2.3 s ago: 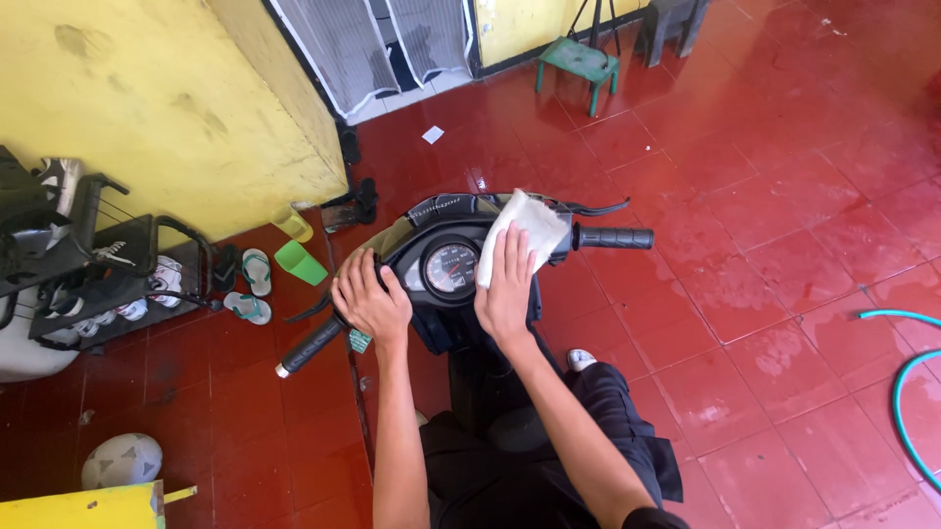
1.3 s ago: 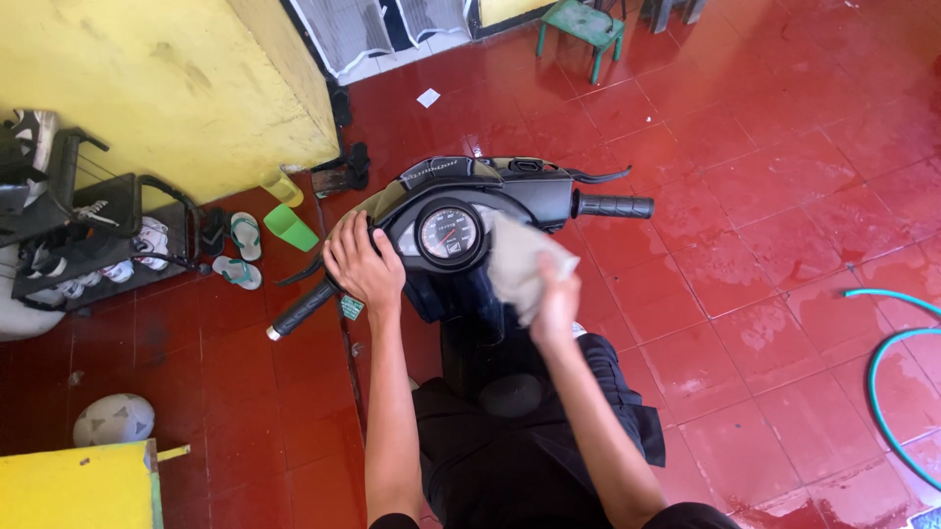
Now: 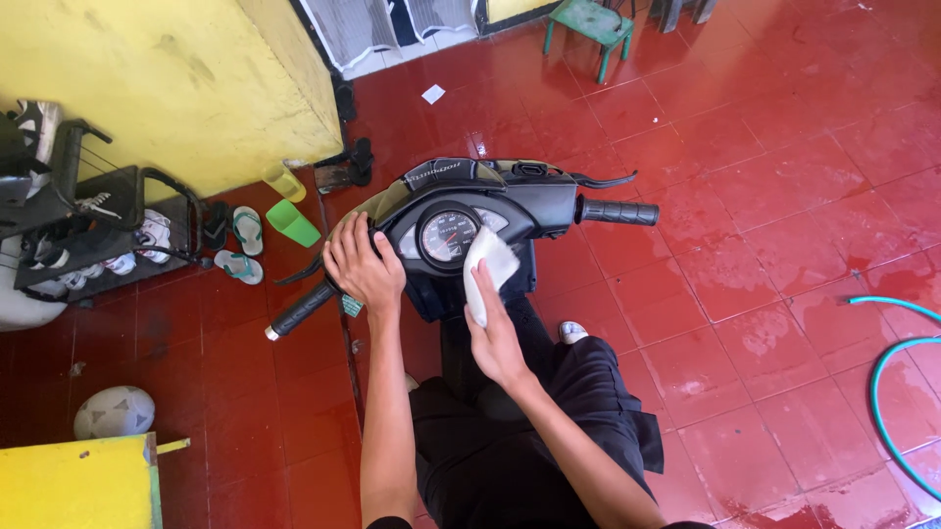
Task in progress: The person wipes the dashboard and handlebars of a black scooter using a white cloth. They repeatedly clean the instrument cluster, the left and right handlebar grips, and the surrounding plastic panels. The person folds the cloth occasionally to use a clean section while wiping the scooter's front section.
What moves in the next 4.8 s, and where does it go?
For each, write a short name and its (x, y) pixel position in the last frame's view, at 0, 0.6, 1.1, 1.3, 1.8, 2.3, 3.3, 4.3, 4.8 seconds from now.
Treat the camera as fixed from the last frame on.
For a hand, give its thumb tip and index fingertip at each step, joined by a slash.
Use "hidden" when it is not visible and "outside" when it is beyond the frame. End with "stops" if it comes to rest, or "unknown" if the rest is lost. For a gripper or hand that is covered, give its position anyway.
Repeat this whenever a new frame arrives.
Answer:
white cloth: (488, 267) (531, 182) (492, 233) (489, 247) (442, 338) (535, 191) (484, 368) (491, 404) (526, 345)
left hand: (378, 229)/(366, 210) (380, 228)/(367, 208) (379, 228)/(365, 209) (380, 229)/(366, 210) (381, 231)/(367, 212) (385, 233)/(367, 214) (488, 357)/(474, 342) (497, 402)/(471, 407) (495, 381)/(483, 360)
right hand: (467, 311)/(472, 267) (492, 214)/(506, 177) (453, 285)/(464, 234) (455, 299)/(458, 248) (458, 322)/(446, 313) (496, 221)/(515, 185) (481, 362)/(475, 364) (499, 402)/(500, 380) (538, 331)/(550, 287)

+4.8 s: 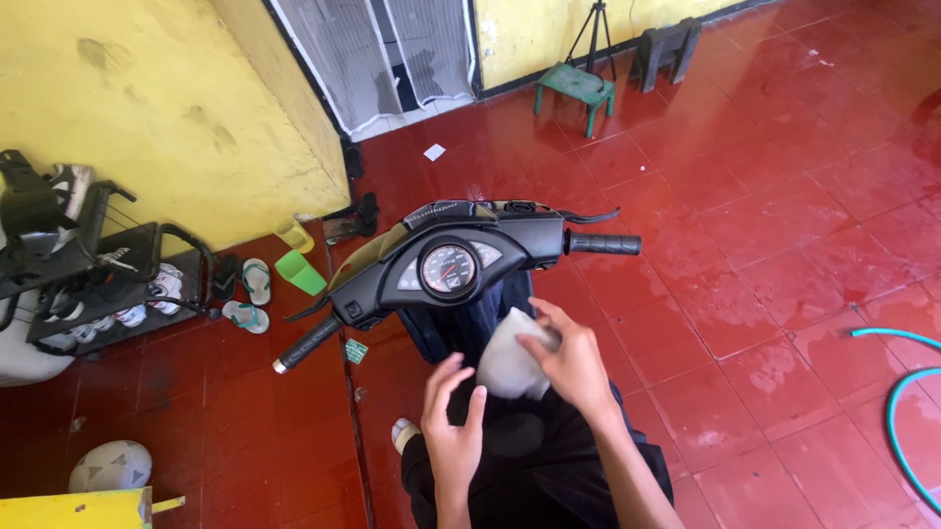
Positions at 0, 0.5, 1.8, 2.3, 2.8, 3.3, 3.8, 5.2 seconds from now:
white cloth: (513, 357) (492, 365) (450, 363) (355, 267) (363, 265) (362, 257) (362, 262) (409, 294)
left hand: (485, 392)/(473, 372) (437, 394)/(471, 375) (456, 389)/(441, 363) (385, 282)/(361, 251) (395, 281)/(360, 248) (374, 275)/(368, 242) (361, 277)/(366, 248) (434, 321)/(416, 281)
right hand: (523, 344)/(532, 303) (467, 407)/(457, 380) (489, 362)/(464, 364) (493, 253)/(507, 209) (473, 254)/(492, 212) stops

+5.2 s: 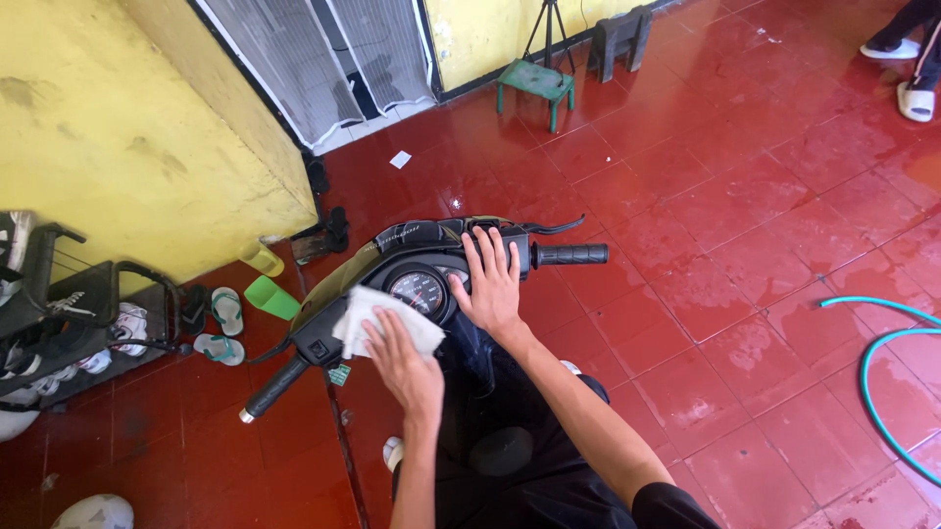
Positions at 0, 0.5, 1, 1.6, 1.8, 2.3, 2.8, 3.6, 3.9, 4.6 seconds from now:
white cloth: (385, 323) (399, 301) (408, 308) (496, 415) (523, 478) (526, 394) (501, 249) (454, 310) (446, 323) (486, 229)
left hand: (414, 347)/(391, 309) (419, 314)/(401, 280) (439, 341)/(419, 293) (485, 425)/(489, 411) (504, 485)/(516, 461) (370, 383)/(370, 355) (329, 311)/(322, 296) stops
right hand: (448, 275)/(463, 233) (451, 276)/(463, 234) (454, 275)/(471, 234) (508, 420)/(516, 352) (535, 483)/(526, 467) (549, 386)/(540, 374) (485, 284)/(487, 236) (444, 359)/(440, 309) (437, 369)/(433, 321) (469, 256)/(477, 223)

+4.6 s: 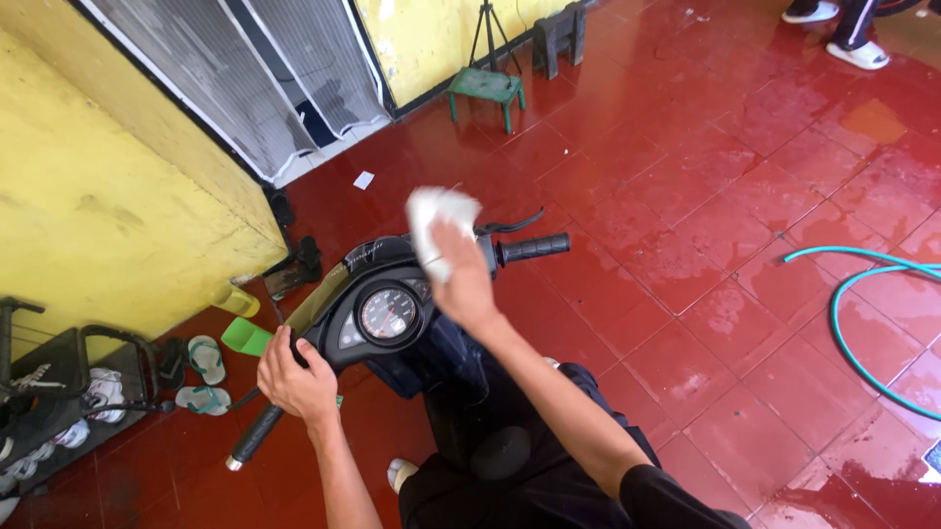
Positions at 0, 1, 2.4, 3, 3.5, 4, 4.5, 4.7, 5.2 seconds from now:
white cloth: (443, 229) (443, 281) (401, 293) (421, 322) (445, 370) (432, 279) (433, 336) (457, 296) (413, 299)
left hand: (299, 341)/(289, 326) (325, 329)/(292, 323) (297, 341)/(290, 325) (296, 339)/(289, 323) (298, 339)/(287, 325) (295, 334)/(286, 318) (322, 328)/(290, 322) (318, 328)/(288, 324) (304, 333)/(289, 322)
right hand: (430, 259)/(432, 225) (437, 334)/(429, 278) (404, 328)/(379, 292) (432, 373)/(407, 323) (456, 360)/(442, 361) (417, 320)/(405, 278) (427, 355)/(419, 329) (467, 306)/(467, 277) (410, 347)/(386, 304)

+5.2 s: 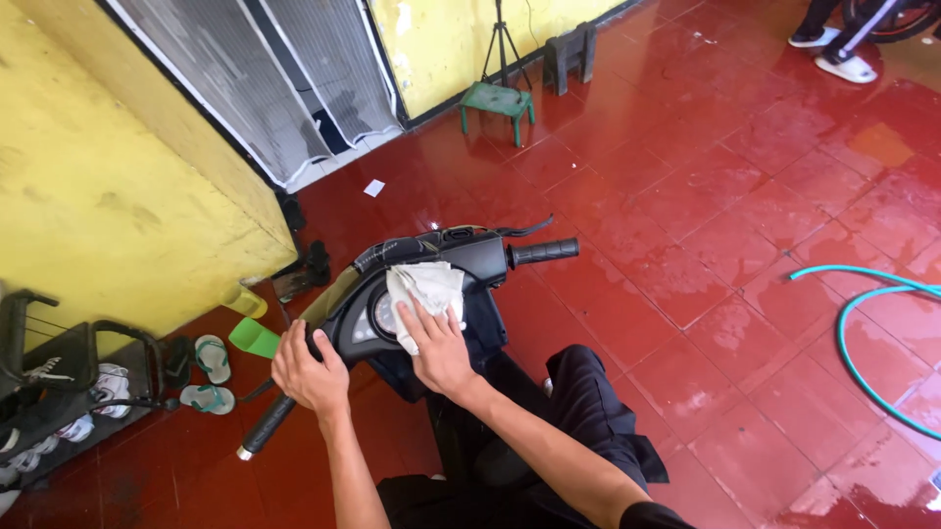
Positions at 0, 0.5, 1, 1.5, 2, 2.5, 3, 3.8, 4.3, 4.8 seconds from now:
white cloth: (425, 300) (403, 298) (401, 333) (408, 361) (446, 417) (403, 410) (306, 349) (374, 357) (328, 369) (347, 290)
left hand: (318, 330)/(304, 319) (319, 331)/(306, 320) (317, 330)/(303, 320) (313, 345)/(294, 332) (443, 423)/(436, 421) (386, 431)/(394, 406) (356, 348)/(308, 325) (416, 358)/(385, 342) (289, 395)/(299, 372) (380, 305)/(363, 267)
right hand: (420, 347)/(399, 304) (398, 340)/(370, 315) (406, 376)/(379, 352) (414, 383)/(401, 368) (450, 405)/(455, 394) (406, 383)/(392, 357) (402, 319)/(405, 280) (406, 318)/(409, 280) stops

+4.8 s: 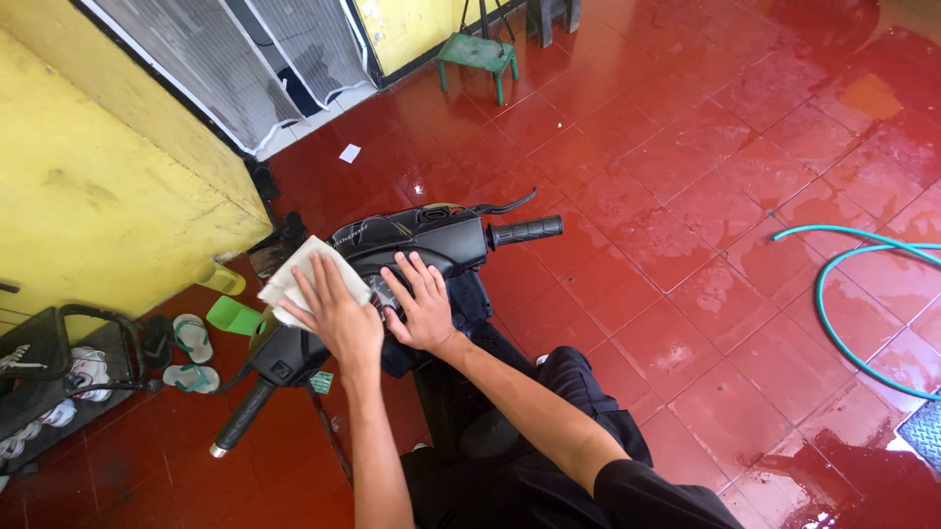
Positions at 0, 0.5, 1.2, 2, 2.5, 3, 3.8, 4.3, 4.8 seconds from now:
white cloth: (312, 282) (327, 299) (340, 293) (356, 336) (315, 371) (263, 345) (348, 365) (419, 429) (477, 412)
left hand: (349, 295)/(327, 256) (374, 321)/(352, 280) (382, 303)/(366, 271) (392, 360)/(375, 322) (267, 392)/(288, 363) (309, 337)/(269, 318) (389, 370)/(355, 351) (397, 434)/(406, 423) (394, 411)/(396, 396)
right hand: (383, 307)/(380, 268) (383, 306)/(380, 268) (379, 313)/(382, 268) (380, 307)/(378, 271) (385, 310)/(385, 270) (382, 312)/(380, 272) (382, 310)/(380, 271) (446, 401)/(435, 345) (485, 403)/(457, 397)

